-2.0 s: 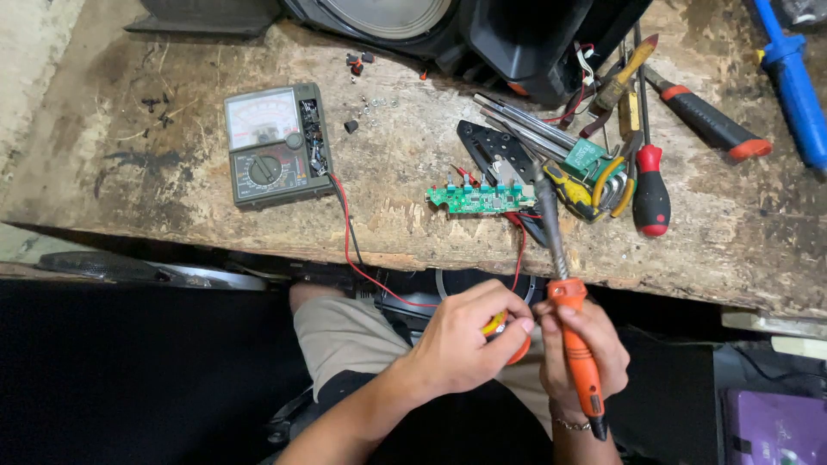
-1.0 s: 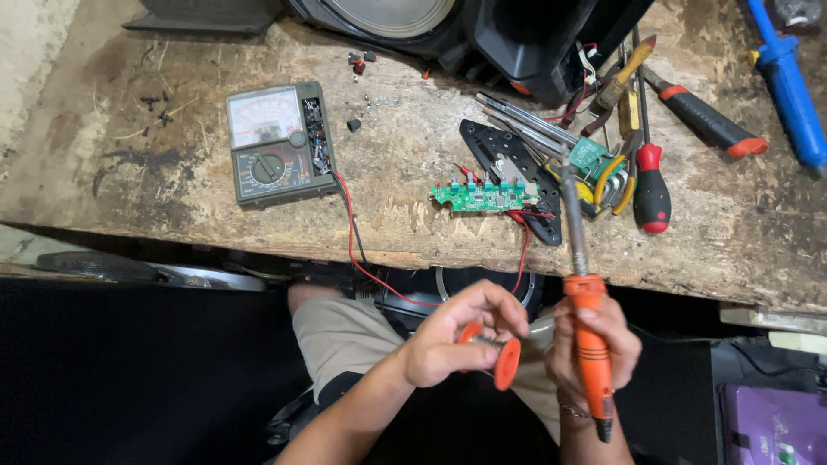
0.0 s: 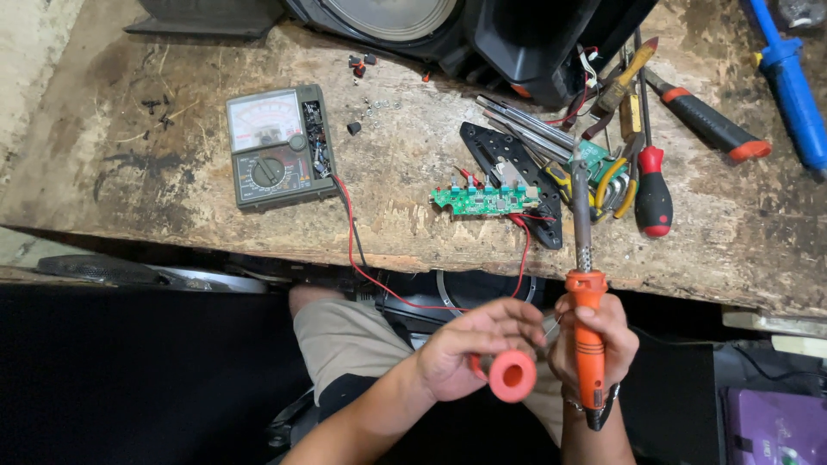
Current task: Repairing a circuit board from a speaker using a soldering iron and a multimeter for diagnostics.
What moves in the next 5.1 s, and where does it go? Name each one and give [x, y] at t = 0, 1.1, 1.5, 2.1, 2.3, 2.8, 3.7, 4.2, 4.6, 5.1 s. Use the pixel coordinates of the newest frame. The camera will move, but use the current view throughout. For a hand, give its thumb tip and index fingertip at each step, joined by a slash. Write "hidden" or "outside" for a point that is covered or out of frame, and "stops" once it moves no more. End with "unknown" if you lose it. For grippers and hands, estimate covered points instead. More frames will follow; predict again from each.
orange soldering iron: [587, 288] [559, 307] [558, 307] [553, 307] [555, 305] stops
left hand: [505, 346]/[536, 320] [469, 225]/[470, 225] [470, 224]/[471, 224] [473, 222]/[472, 222] [474, 223]/[472, 223] [475, 222]/[473, 222] [476, 219]/[475, 219] stops
right hand: [570, 313]/[581, 312] [575, 337]/[574, 309] [575, 338]/[573, 310] [562, 335]/[563, 312] [568, 331]/[568, 309] [567, 331]/[568, 306] [566, 333]/[569, 307] [567, 331]/[569, 306] [572, 333]/[576, 303] [572, 334]/[576, 302]

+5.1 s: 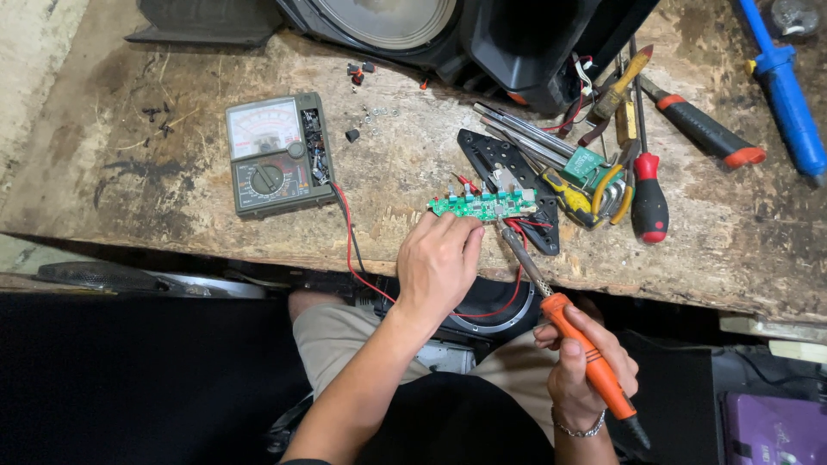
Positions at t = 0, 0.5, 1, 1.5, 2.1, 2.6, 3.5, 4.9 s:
orange soldering iron: [558, 310] [565, 311] [773, 322] [580, 318] [548, 315] [548, 313] [549, 315] [557, 319]
left hand: [480, 227]/[478, 227] [476, 226]/[475, 225] [458, 231]/[457, 228] [471, 226]/[470, 225] stops
right hand: [570, 341]/[574, 308] [579, 343]/[579, 310] [747, 348]/[791, 339] [589, 357]/[608, 328] [558, 347]/[565, 322] [552, 348]/[560, 321] [553, 350]/[562, 320] [557, 355]/[568, 326]

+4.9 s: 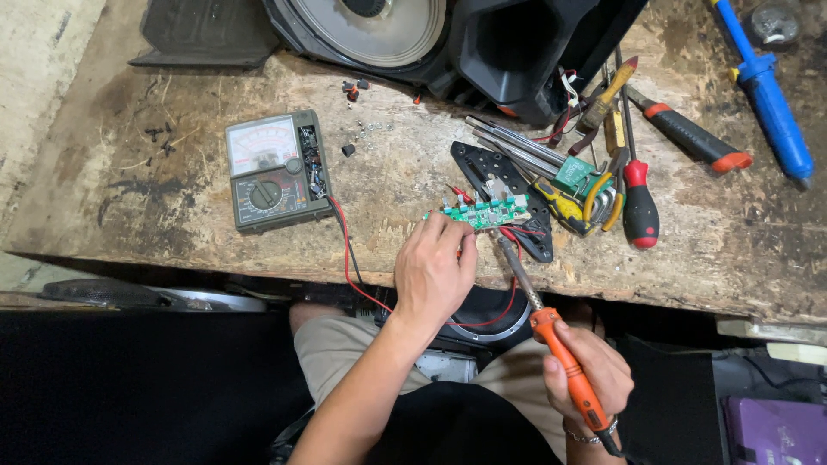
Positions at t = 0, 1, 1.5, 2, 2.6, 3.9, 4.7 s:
orange soldering iron: [547, 323] [686, 285] [726, 250] outside outside outside outside
green circuit board: [477, 213] [477, 214] [477, 214] [477, 214] [477, 214] [474, 198] [464, 197]
wooden-handled brush: [606, 96] [606, 96] [606, 96] [606, 96] [606, 96] [595, 148] [499, 175]
right hand: [552, 360]/[562, 331] [675, 317]/[714, 293] [710, 277]/[753, 261] outside outside [550, 178]/[591, 150] [482, 201]/[492, 189]

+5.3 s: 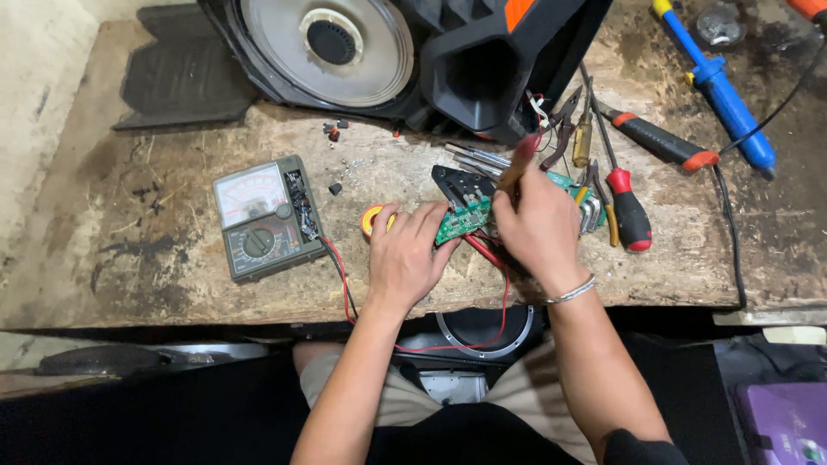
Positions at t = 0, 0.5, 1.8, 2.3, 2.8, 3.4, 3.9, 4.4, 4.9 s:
green circuit board: [461, 221] [458, 223] [454, 231] [460, 238] [459, 238] [464, 237] [453, 226] stops
wooden-handled brush: [514, 172] [507, 178] [507, 189] [516, 190] [505, 202] [577, 161] stops
red multimeter probe: [481, 248] [481, 248] [481, 248] [481, 248] [481, 248] [481, 248] [481, 248] [614, 305] [492, 286]
black multimeter probe: hidden hidden hidden hidden hidden hidden hidden [623, 323] [558, 268]
left hand: [460, 241]/[447, 204] [459, 240]/[445, 203] [465, 245]/[448, 210] [470, 255]/[463, 215] [466, 253]/[464, 216] [463, 261]/[459, 225] [390, 350]/[411, 346] [304, 342]/[317, 322] [463, 343]/[478, 314]
right hand: [488, 204]/[501, 200] [479, 213]/[489, 201] [497, 209]/[497, 194] [499, 209]/[512, 213] [488, 225]/[507, 230] [566, 197]/[583, 173] [438, 411]/[433, 347] [604, 293]/[600, 282] [450, 413]/[417, 395]

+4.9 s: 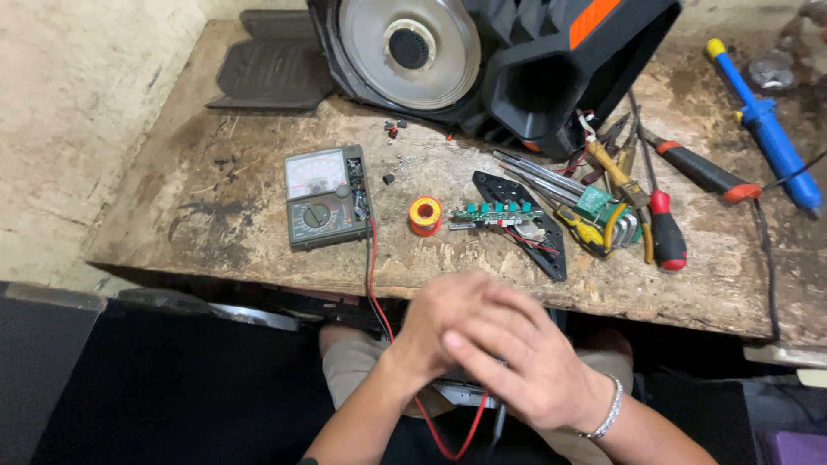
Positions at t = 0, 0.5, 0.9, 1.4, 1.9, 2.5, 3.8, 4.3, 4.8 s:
green circuit board: [496, 214] [487, 213] [479, 223] stops
red multimeter probe: [525, 273] [437, 253] stops
black multimeter probe: [591, 262] [540, 212] [523, 230] stops
left hand: [498, 309]/[514, 287] [459, 234]/[460, 213] [460, 237]/[457, 231] stops
right hand: [484, 360]/[457, 337] [513, 202]/[503, 188] [500, 231]/[498, 222] stops

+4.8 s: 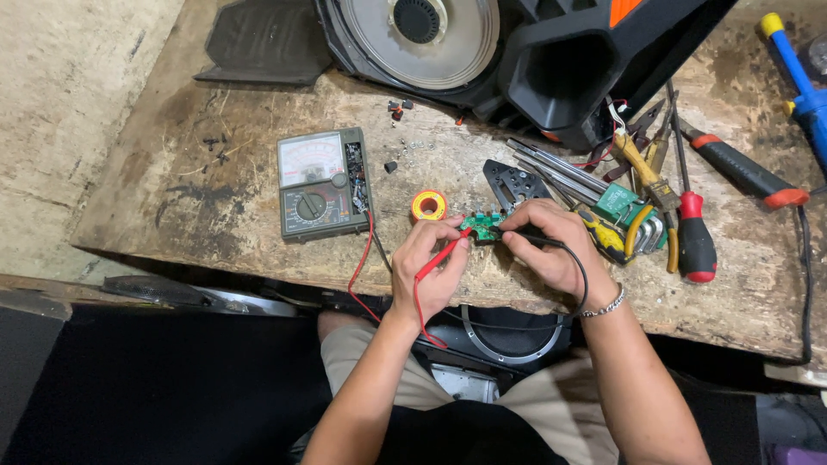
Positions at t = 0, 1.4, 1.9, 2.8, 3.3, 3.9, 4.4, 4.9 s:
green circuit board: [485, 225] [502, 229] [507, 227] [484, 224] [470, 212] stops
red multimeter probe: [441, 254] [456, 265] [476, 295] [540, 230] [513, 243] stops
black multimeter probe: [531, 236] [544, 229] [506, 268] [420, 238] [440, 247] stops
left hand: [464, 237]/[459, 240] [476, 249]/[474, 241] [484, 268]/[482, 254] [445, 230]/[441, 216] [458, 235]/[459, 226] stops
right hand: [507, 234]/[508, 230] [524, 227]/[520, 203] [496, 280]/[485, 256] [509, 221]/[508, 211] [481, 232]/[479, 225] stops

